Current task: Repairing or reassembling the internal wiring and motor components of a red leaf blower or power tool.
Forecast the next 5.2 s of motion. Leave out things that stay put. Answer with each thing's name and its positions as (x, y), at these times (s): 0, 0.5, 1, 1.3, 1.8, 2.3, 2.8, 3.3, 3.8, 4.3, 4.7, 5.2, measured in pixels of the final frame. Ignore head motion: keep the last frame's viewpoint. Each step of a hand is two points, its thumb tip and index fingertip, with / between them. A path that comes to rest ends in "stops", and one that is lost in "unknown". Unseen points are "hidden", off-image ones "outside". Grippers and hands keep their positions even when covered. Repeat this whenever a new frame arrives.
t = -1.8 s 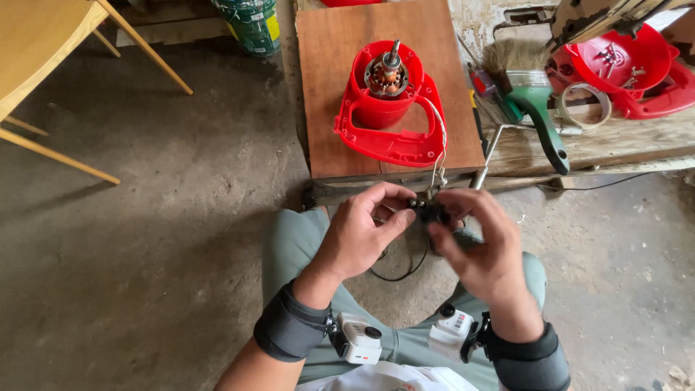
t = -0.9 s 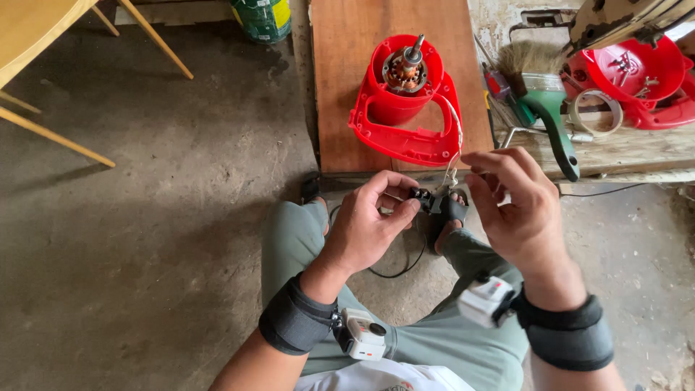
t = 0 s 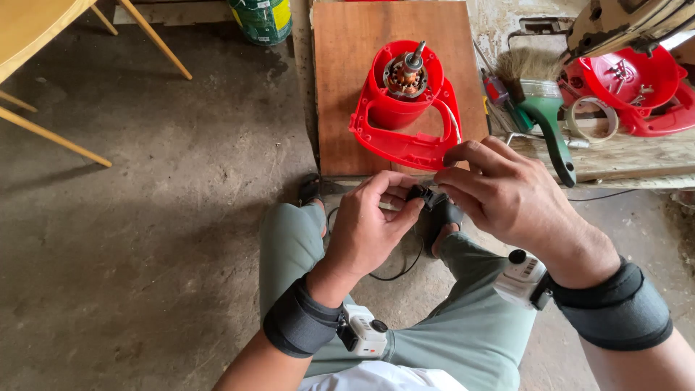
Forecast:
small black trigger switch: (424, 195) (421, 190) (424, 189) (425, 190) (430, 187) (434, 185) (434, 184) (431, 180) stops
screwdriver with red and clear handle: (493, 88) (493, 88) (493, 88) (493, 88) (493, 88) (493, 88) (485, 85) (539, 106) (472, 200) (469, 198) stops
left hand: (421, 202)/(414, 185) (421, 206)/(416, 190) (429, 203)/(421, 190) (429, 199)/(419, 185) (423, 192)/(415, 179) (426, 189)/(416, 177) (427, 186)/(418, 177) (426, 185)/(417, 174) (426, 182)/(418, 174) (425, 183)/(416, 176) (425, 184)/(418, 172) (426, 185)/(439, 162)
right hand: (450, 196)/(441, 180) (452, 198)/(439, 182) (453, 197)/(441, 184) (454, 194)/(440, 181) (556, 163)/(553, 149) (499, 107)/(507, 84) (480, 104)/(504, 97) (529, 112)/(541, 103) (476, 215)/(475, 183) (472, 211)/(473, 183) (466, 211)/(468, 182) (466, 217)/(468, 186)

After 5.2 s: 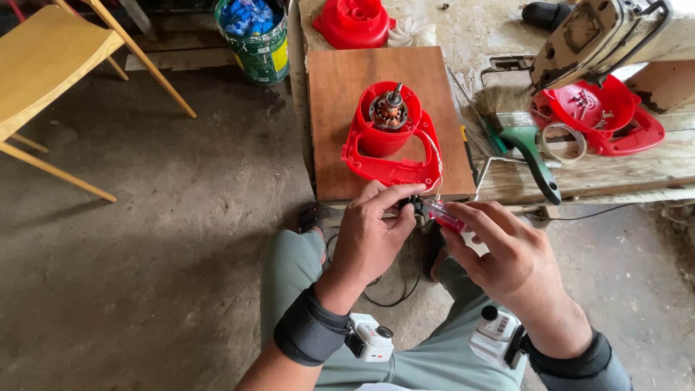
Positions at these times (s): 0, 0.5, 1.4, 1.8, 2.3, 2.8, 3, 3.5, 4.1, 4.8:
left hand: (411, 207)/(421, 186) (410, 205)/(417, 189) (414, 208)/(419, 192) (416, 210)/(423, 194) (419, 214)/(426, 198) (422, 217)/(423, 199) (420, 216)/(424, 195) (424, 216)/(430, 196) (421, 215)/(429, 196) (418, 212)/(425, 195)

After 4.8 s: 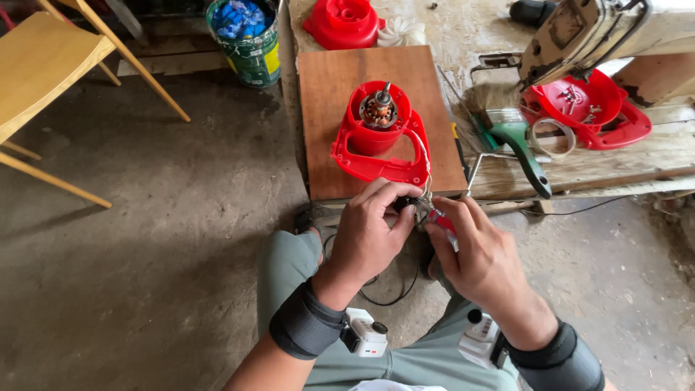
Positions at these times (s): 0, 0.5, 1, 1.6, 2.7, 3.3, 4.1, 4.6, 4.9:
small black trigger switch: (408, 204) (413, 204) (416, 207) (409, 203) (413, 222) (406, 220) (420, 217) stops
screwdriver with red and clear handle: (440, 222) (440, 225) (446, 227) (440, 227) (491, 156) (471, 150) stops
white motor wires: (428, 168) (428, 168) (428, 168) (428, 168) (428, 168) (428, 173) (432, 179) stops
left hand: (410, 207)/(417, 190) (416, 209)/(421, 186) (418, 211)/(424, 190) (414, 209)/(420, 187) (409, 222)/(408, 205) (402, 222)/(402, 208) (406, 223)/(410, 205) (404, 223)/(404, 215) (404, 228)/(401, 219)
right hand: (431, 227)/(437, 200) (431, 230)/(436, 205) (432, 229)/(439, 211) (425, 229)/(431, 207) (484, 161)/(499, 137) (427, 214)/(432, 194) (423, 229)/(416, 214) (423, 231)/(423, 222) (429, 232)/(427, 221)

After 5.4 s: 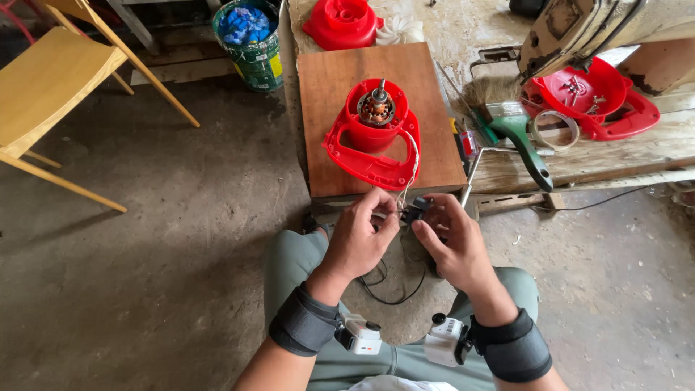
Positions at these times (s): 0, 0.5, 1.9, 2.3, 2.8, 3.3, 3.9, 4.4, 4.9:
small black trigger switch: (415, 211) (421, 218) (446, 214) (437, 218) (447, 208) (443, 216) (447, 202) (444, 205) (444, 186)
white motor wires: (415, 173) (417, 173) (431, 172) (420, 173) (429, 169) (429, 168) (433, 169) (427, 167) (421, 166)
left hand: (397, 215)/(393, 209) (403, 216)/(400, 211) (404, 209)/(406, 209) (407, 209)/(412, 214) (408, 212)/(408, 210) (413, 211)/(413, 213) (416, 205)/(417, 207) (415, 208)/(413, 203) (417, 212)/(412, 205)
right hand: (418, 225)/(422, 201) (412, 228)/(427, 195) (426, 224)/(435, 202) (420, 220)/(419, 205) (429, 207)/(429, 204) (436, 221)/(436, 202) (430, 220)/(429, 213) (447, 217)/(455, 190) (453, 198)/(451, 179)

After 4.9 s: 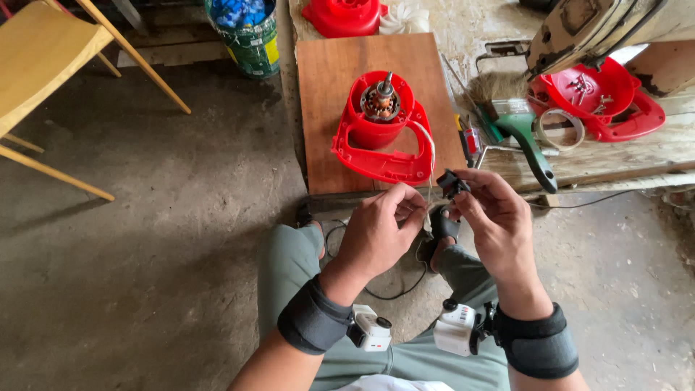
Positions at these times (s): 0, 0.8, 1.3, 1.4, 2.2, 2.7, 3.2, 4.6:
small black trigger switch: (452, 184) (421, 181) (403, 198) (402, 197) (403, 197) (410, 199) (410, 197) hidden
left hand: (423, 210)/(418, 203) (412, 192)/(415, 158) (406, 214)/(403, 179) (405, 211)/(405, 178) (403, 210)/(408, 180) (418, 213)/(422, 183) (412, 211)/(419, 182) (426, 200)/(425, 190)
right hand: (461, 196)/(459, 176) (427, 203)/(439, 189) (439, 205)/(442, 191) (437, 206)/(442, 189) (439, 207)/(439, 191) (438, 195)/(442, 184) (436, 187)/(437, 176) (433, 205)/(432, 194)

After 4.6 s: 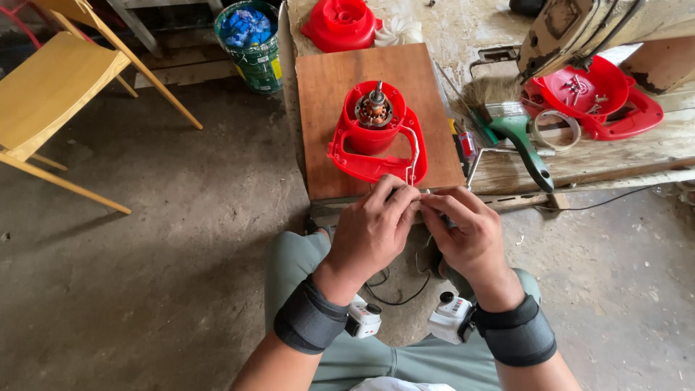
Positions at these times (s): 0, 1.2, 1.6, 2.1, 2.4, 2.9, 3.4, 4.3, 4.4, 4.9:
left hand: (417, 204)/(416, 193) (407, 204)/(415, 183) (399, 226)/(384, 197) (396, 221)/(391, 188) (395, 220)/(390, 189) (397, 216)/(395, 187) (402, 217)/(399, 185) (402, 211)/(405, 185) (400, 210)/(406, 185) (403, 205)/(410, 177)
right hand: (426, 208)/(424, 197) (427, 203)/(428, 195) (419, 202)/(418, 194) (414, 202)/(409, 193) (411, 199)/(409, 190) (413, 195)/(411, 189) (416, 196)/(415, 190) (430, 203)/(423, 193) (430, 205)/(423, 196) (430, 204)/(436, 186)

